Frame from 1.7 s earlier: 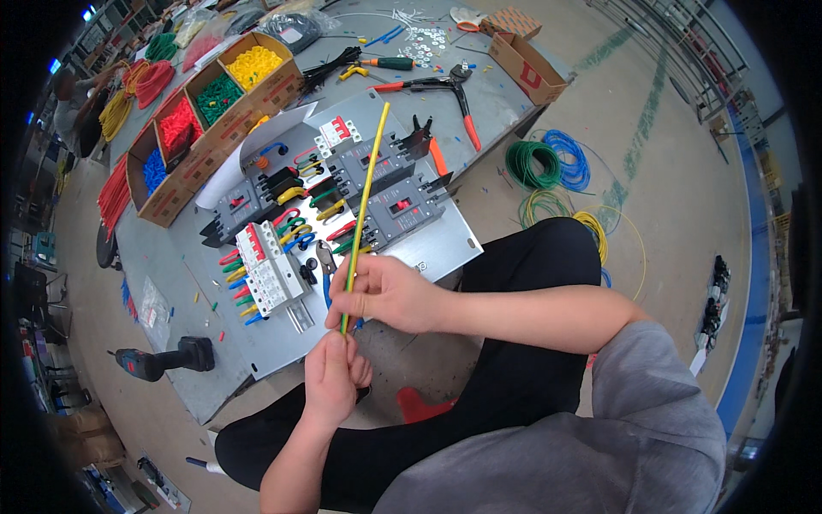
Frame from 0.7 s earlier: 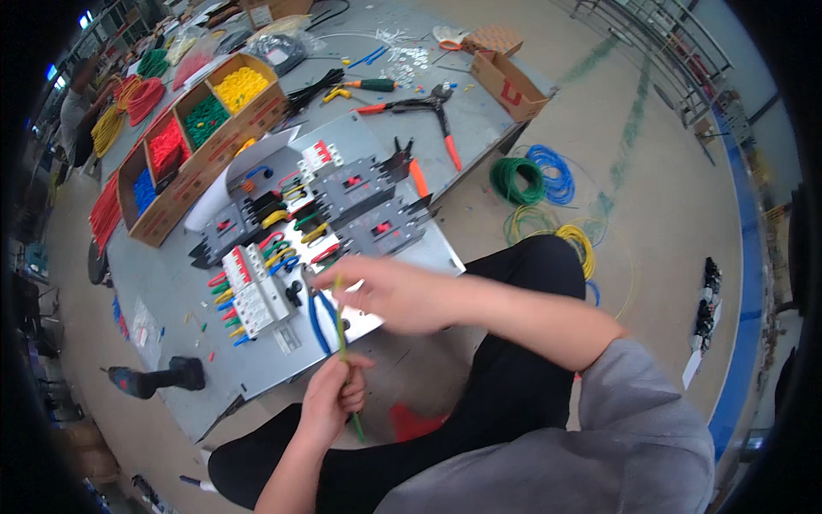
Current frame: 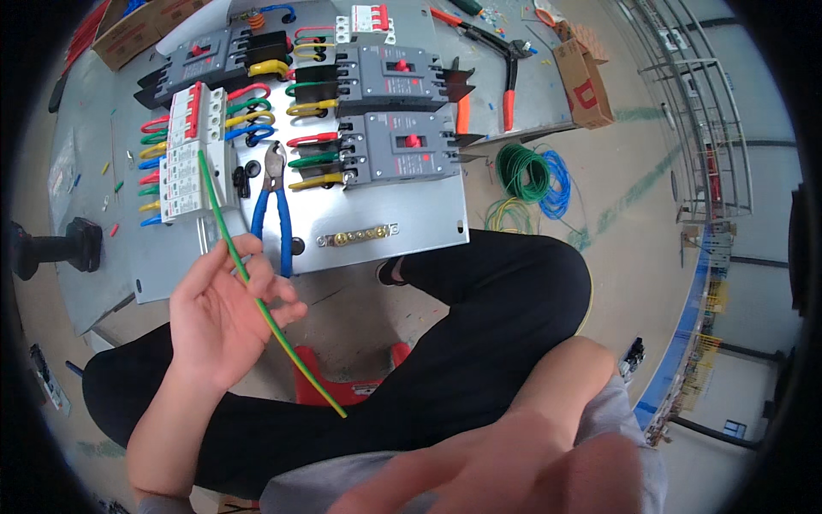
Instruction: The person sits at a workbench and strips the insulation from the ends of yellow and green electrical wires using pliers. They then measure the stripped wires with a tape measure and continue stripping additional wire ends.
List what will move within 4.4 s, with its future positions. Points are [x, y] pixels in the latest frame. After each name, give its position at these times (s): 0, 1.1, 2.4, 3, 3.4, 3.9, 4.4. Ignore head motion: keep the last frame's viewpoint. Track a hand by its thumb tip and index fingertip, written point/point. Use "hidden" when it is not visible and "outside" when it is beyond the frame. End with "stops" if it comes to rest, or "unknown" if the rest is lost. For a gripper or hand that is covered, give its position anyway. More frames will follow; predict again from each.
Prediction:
yellow-green wire: [252, 293] [172, 261] [195, 277] [195, 263] [235, 260] [227, 286] [227, 280]
small black insulating sleeve: [239, 176] [239, 176] hidden [252, 151] [283, 105] [276, 130] [265, 174]
left hand: [219, 239]/[256, 242] [147, 216]/[175, 218] [173, 213]/[193, 230] [183, 216]/[209, 252] [226, 265]/[256, 309] [235, 282]/[262, 319] [233, 283]/[261, 319]
right hand: outside [277, 314]/[284, 295] [264, 197]/[268, 167] [243, 181]/[256, 138] [309, 78]/[258, 119] [306, 91]/[260, 152] [262, 159]/[259, 182]

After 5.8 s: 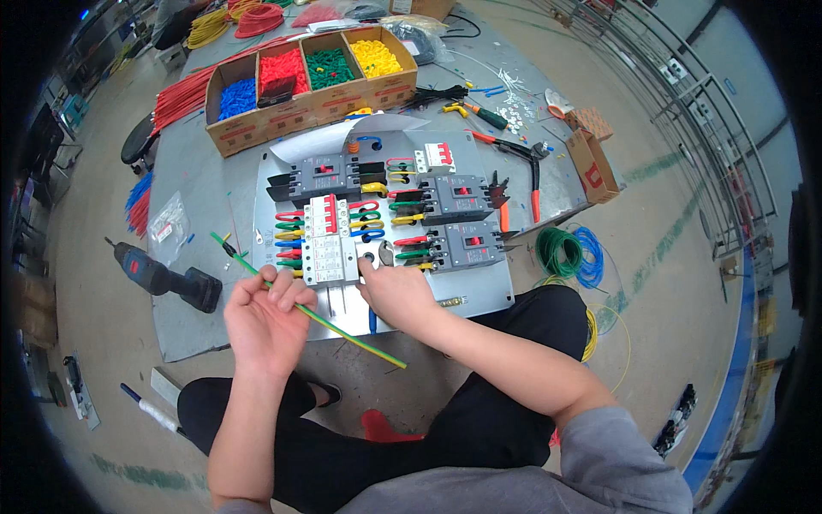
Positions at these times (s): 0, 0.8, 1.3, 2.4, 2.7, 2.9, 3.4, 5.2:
yellow-green wire: [303, 308] [284, 300] [285, 297] [300, 301] [300, 298] [299, 304] [309, 312] [330, 336]
small black insulating sleeve: [229, 248] [202, 254] [202, 255] [205, 275] [206, 273] [227, 253] [258, 246] [303, 276]
small black insulating sleeve: hidden [389, 310] [400, 318] [385, 312] [385, 309] [378, 339] [382, 375] hidden
left hand: [260, 270]/[268, 275] [224, 261]/[230, 279] [220, 257]/[227, 274] [228, 263]/[247, 300] [231, 263]/[248, 290] [240, 262]/[262, 277] [269, 268]/[292, 302] [302, 291]/[321, 325]
right hand: [369, 287]/[373, 274] [395, 318]/[375, 302] [405, 313]/[394, 314] [392, 308]/[391, 322] [393, 312]/[400, 334] [385, 352]/[403, 363] [397, 310]/[421, 315] [359, 389]/[381, 397]

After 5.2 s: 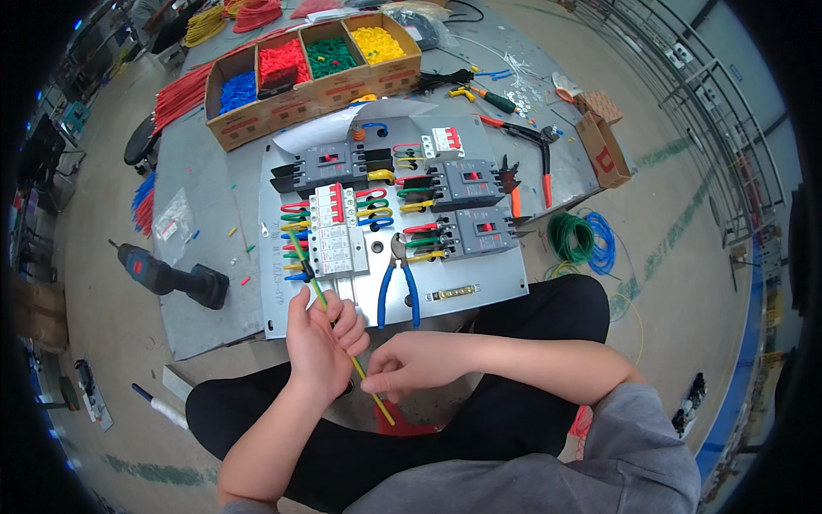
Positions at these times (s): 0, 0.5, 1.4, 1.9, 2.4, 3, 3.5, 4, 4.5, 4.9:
yellow-green wire: [338, 330] [346, 347] [348, 350] [336, 343] [323, 338] [352, 358] [343, 355] [342, 331] [339, 312] [341, 322]
small black insulating sleeve: [308, 270] [316, 303] [327, 328] [322, 326] [309, 325] hidden hidden hidden hidden hidden
blue-handled cutting pliers: [399, 263] [399, 263] [399, 263] [397, 263] [394, 269] [464, 260] [481, 248] [435, 280] [433, 267] [447, 288]
left hand: [308, 285]/[328, 319] [299, 285]/[343, 303] [306, 292]/[344, 303] [285, 289]/[325, 324] [258, 281]/[311, 328] [396, 357]/[392, 353] [407, 352]/[412, 336] [413, 321]/[402, 303] [411, 314]/[404, 296] [403, 331]/[394, 314]
right hand: [369, 384]/[392, 391] [387, 405]/[418, 397] [387, 320]/[385, 288] [389, 303]/[388, 271] [405, 281]/[402, 244] [441, 255]/[406, 271] [457, 289]/[443, 201] [440, 308]/[423, 214] [452, 286]/[438, 211] [459, 283]/[442, 230]

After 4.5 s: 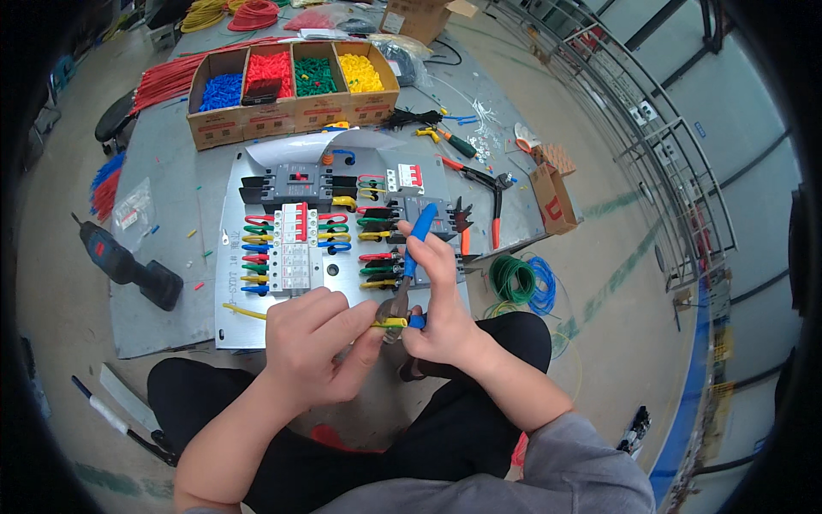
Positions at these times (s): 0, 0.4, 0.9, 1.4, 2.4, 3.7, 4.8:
yellow-green wire: [308, 323] [310, 332] [308, 333] [298, 334] [293, 334] [298, 362] [274, 322]
blue-handled cutting pliers: [407, 285] [408, 302] [403, 299] [397, 299] [389, 296] [397, 310] [374, 331]
left hand: [375, 330]/[370, 313] [367, 345]/[359, 329] [363, 345]/[362, 323] [365, 342]/[359, 325] [361, 326]/[363, 310] [373, 356]/[374, 341] [335, 311]/[339, 295]
right hand: [408, 311]/[408, 239] [415, 307]/[413, 256] [401, 312]/[404, 256] [387, 312]/[400, 261] [380, 312]/[374, 265] [383, 321]/[376, 278] [348, 358]/[366, 336]

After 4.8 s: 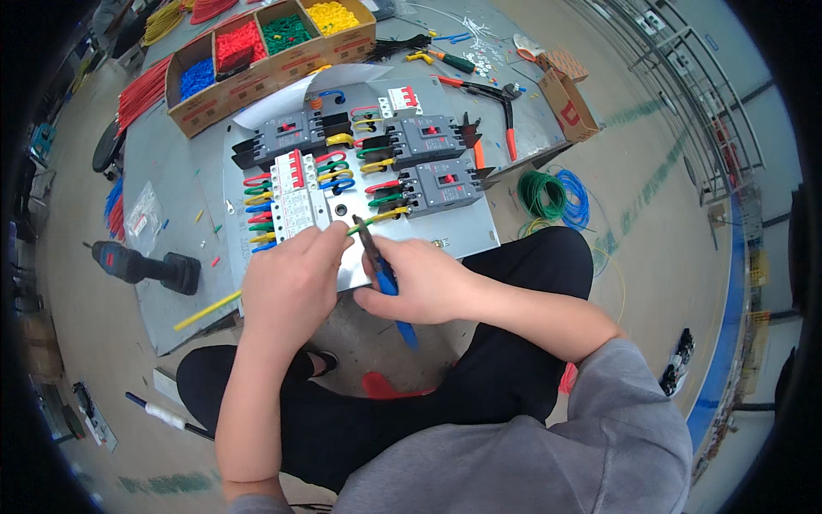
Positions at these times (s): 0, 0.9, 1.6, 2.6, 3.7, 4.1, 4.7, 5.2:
yellow-green wire: [276, 275] [410, 401] [391, 336] [396, 341] [301, 311] [287, 299] [313, 315] [339, 333]
blue-handled cutting pliers: [379, 263] [463, 313] [445, 293] [485, 285] [443, 281] [402, 262] [362, 247] [355, 230]
left hand: [336, 250]/[338, 232] [467, 369]/[455, 399] [436, 316]/[433, 320] [468, 334]/[442, 325] [253, 207]/[261, 266] [228, 205]/[237, 262] [272, 224]/[271, 268] [304, 231]/[308, 264]
right hand: [361, 298]/[380, 272] [428, 328]/[444, 326] [437, 304]/[439, 288] [457, 321]/[460, 266] [439, 287]/[415, 260] [414, 287]/[391, 239] [371, 273]/[359, 240] [357, 262]/[354, 238]

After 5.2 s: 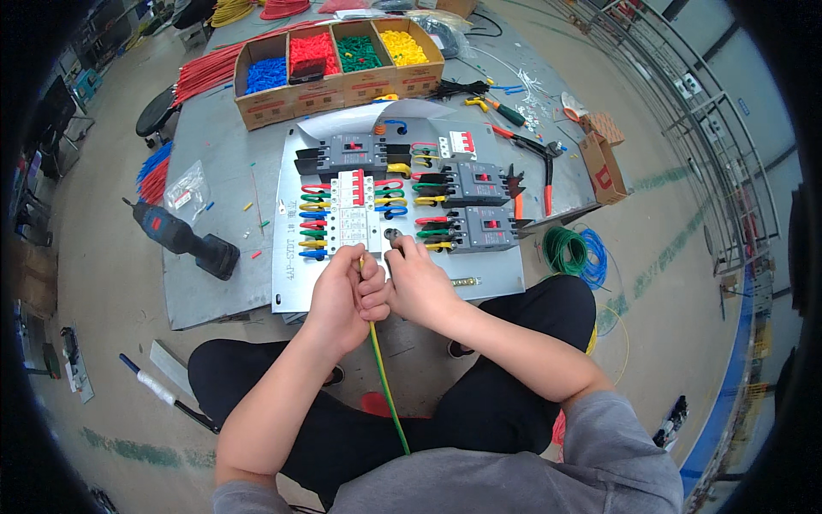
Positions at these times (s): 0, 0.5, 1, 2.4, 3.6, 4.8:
yellow-green wire: [376, 344] [377, 320] [405, 296] [388, 279] [436, 306] [452, 295]
left hand: [361, 245]/[361, 276] [323, 233]/[335, 258] [404, 268]/[396, 242] [356, 238]/[378, 250] [437, 307]/[451, 310] [446, 309]/[457, 318]
right hand: [395, 283]/[396, 261] [390, 312]/[372, 337] [408, 306]/[400, 318] [418, 311]/[405, 318] [463, 251]/[450, 269] [510, 222]/[489, 242]

